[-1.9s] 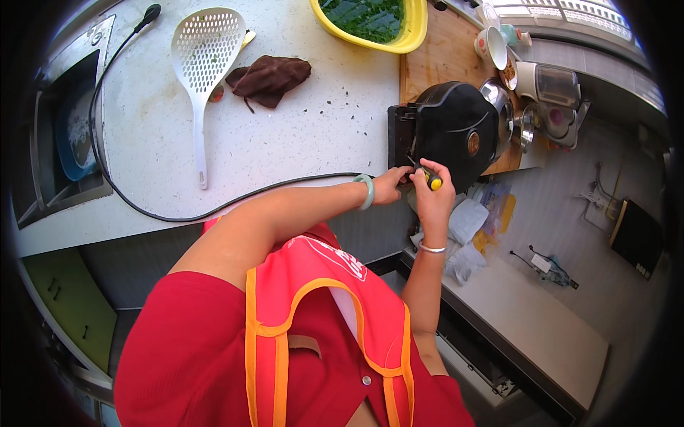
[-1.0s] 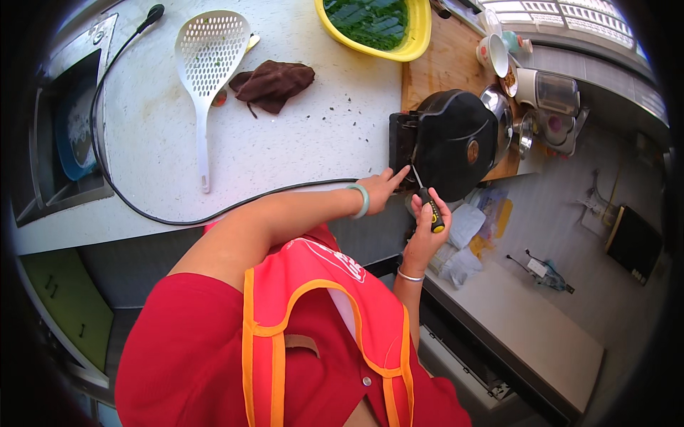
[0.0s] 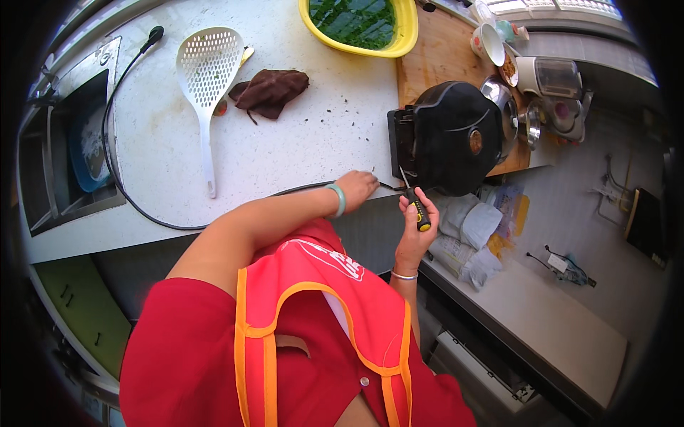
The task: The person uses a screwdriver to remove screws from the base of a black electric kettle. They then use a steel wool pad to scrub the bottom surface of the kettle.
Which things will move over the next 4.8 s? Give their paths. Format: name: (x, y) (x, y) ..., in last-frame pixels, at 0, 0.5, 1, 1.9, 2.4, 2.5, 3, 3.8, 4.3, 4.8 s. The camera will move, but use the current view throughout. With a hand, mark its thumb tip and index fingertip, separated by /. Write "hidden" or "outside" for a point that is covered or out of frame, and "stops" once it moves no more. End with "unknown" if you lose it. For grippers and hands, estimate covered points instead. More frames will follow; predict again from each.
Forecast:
black and yellow screwdriver: (415, 202) (399, 210) (389, 211) (383, 197) (414, 203) (416, 201) (423, 195) (419, 208) (411, 203) (432, 196)
left hand: (362, 191)/(375, 181) (367, 165)/(372, 161) (366, 189)/(374, 183) (376, 206)/(374, 187) (418, 222)/(415, 195) (417, 222)/(417, 194) (406, 222)/(405, 188) (421, 197)/(424, 206) (416, 184)/(421, 195) (426, 184)/(434, 202)
right hand: (412, 206)/(422, 195) (403, 220)/(405, 208) (393, 214)/(395, 207) (392, 195)/(392, 188) (425, 206)/(424, 193) (419, 209)/(425, 195) (431, 194)/(427, 187) (426, 214)/(423, 203) (405, 205)/(414, 193) (430, 195)/(429, 189)

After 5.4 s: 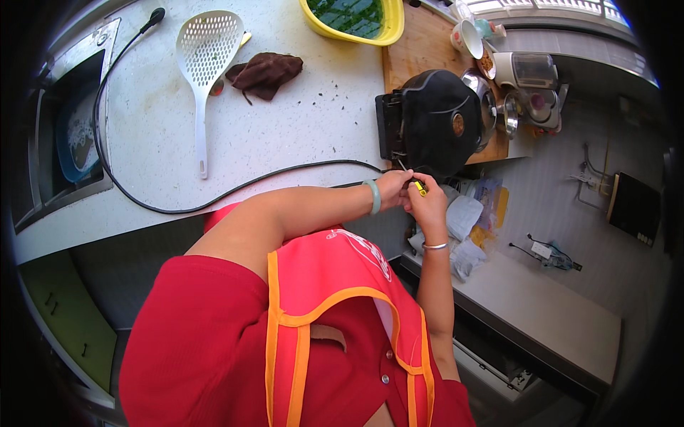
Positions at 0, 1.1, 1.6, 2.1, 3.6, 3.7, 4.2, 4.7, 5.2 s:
black and yellow screwdriver: (416, 184) (420, 176) (382, 177) (398, 191) (402, 181) (401, 179) (386, 177) (386, 182) (407, 178)
left hand: (411, 170)/(418, 182) (408, 167)/(416, 176) (359, 140)/(366, 145) (389, 164)/(392, 165) (402, 165)/(392, 153) (400, 162)/(390, 152) (372, 146)/(378, 147) (366, 135)/(371, 139) (388, 159)/(380, 145)
right hand: (412, 184)/(412, 178) (419, 177)/(417, 171) (391, 183)/(386, 171) (395, 196)/(399, 186) (397, 184)/(406, 169) (396, 183)/(405, 167) (396, 184)/(391, 170) (393, 193)/(392, 179) (404, 182)/(411, 170)

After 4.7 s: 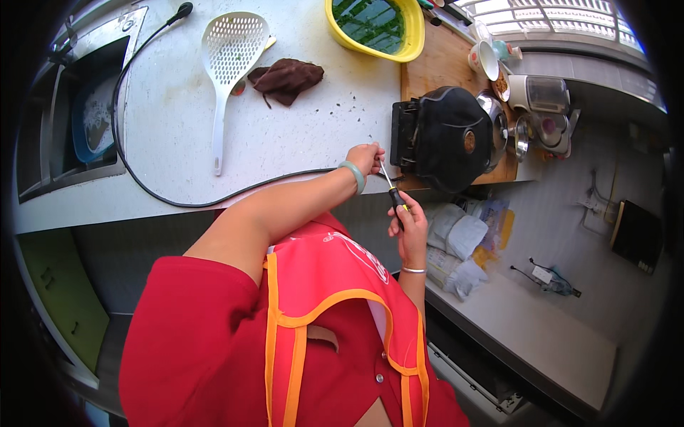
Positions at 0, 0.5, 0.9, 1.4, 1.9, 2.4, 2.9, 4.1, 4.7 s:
black and yellow screwdriver: (394, 195) (415, 193) (412, 186) (411, 190) (417, 189) (414, 199) (398, 209) (368, 182) (367, 186)
left hand: (379, 148)/(383, 152) (398, 173)/(391, 158) (409, 156)/(404, 158) (408, 162)/(400, 163) (407, 162)/(399, 162) (408, 164)/(401, 163) (401, 178)/(387, 169) (395, 134)/(387, 141) (397, 140)/(387, 151)
right hand: (400, 206)/(401, 192) (412, 197)/(419, 185) (410, 198)/(416, 184) (409, 195)/(416, 184) (415, 195)/(422, 186) (410, 201)/(411, 194) (401, 211)/(404, 204) (381, 181)/(371, 175) (382, 182)/(372, 175)

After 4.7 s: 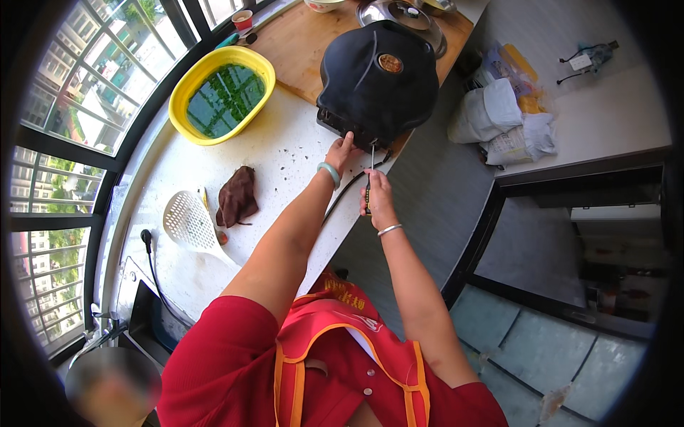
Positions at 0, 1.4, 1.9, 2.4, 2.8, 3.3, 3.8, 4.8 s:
black and yellow screwdriver: (370, 186) (383, 183) (370, 206) (357, 231) (346, 235) (376, 203) (379, 186) (379, 185)
left hand: (350, 129)/(358, 141) (351, 133)/(356, 139) (327, 148)/(341, 152) (333, 182)/(342, 181) (290, 178)/(297, 182) (346, 170)/(340, 162) (355, 127)/(359, 130) (355, 128)/(358, 130)
right hand: (374, 171)/(365, 172) (384, 165)/(373, 174) (372, 191)/(357, 196) (359, 214)/(342, 226) (349, 219)/(335, 230) (380, 187)/(370, 192) (382, 169)/(374, 173) (383, 166)/(373, 173)

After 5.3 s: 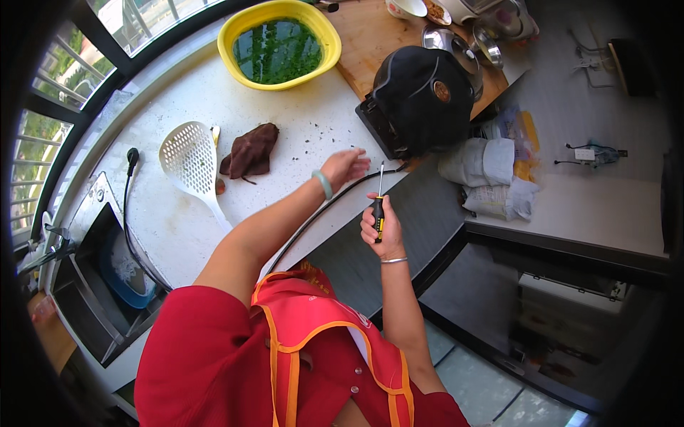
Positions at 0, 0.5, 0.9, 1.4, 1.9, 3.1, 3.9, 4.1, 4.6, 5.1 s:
black and yellow screwdriver: (378, 209) (360, 232) (336, 207) (348, 229) (349, 224) (368, 215) (396, 184) (396, 195) (396, 191) (404, 190)
left hand: (359, 149)/(366, 152) (351, 174)/(354, 177) (320, 168)/(322, 154) (358, 202)/(375, 187) (306, 136)/(301, 112) (346, 180)/(336, 144) (395, 144)/(393, 145) stops
right hand: (389, 197)/(369, 197) (365, 214)/(344, 219) (330, 217)/(333, 206) (341, 232)/(344, 226) (341, 226)/(344, 224) (376, 194)/(368, 191) (398, 179)/(404, 164) (398, 186)/(397, 172) (400, 179)/(409, 165) (407, 177)/(412, 166)

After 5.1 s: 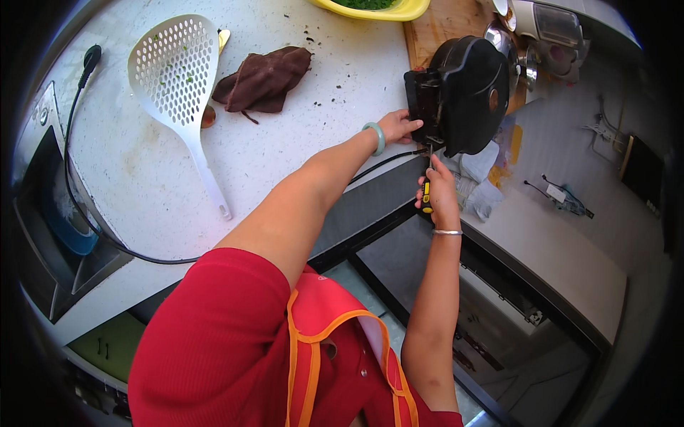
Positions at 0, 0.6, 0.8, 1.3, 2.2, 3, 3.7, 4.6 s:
black and yellow screwdriver: (427, 187) (415, 182) (403, 174) (367, 149) (255, 136) stops
left hand: (421, 122)/(417, 121) (417, 119)/(414, 122) (415, 116)/(413, 121) (362, 115)/(363, 110) (239, 212)/(217, 186) (96, 192)/(94, 182) (77, 190)/(87, 184) (45, 216)/(52, 220)
right hand: (428, 168)/(432, 155) (414, 166)/(421, 150) (405, 161)/(414, 143) (366, 134)/(361, 128) (277, 192)/(269, 175) (87, 205)/(83, 197) (87, 206)/(84, 193) (52, 224)/(57, 227)

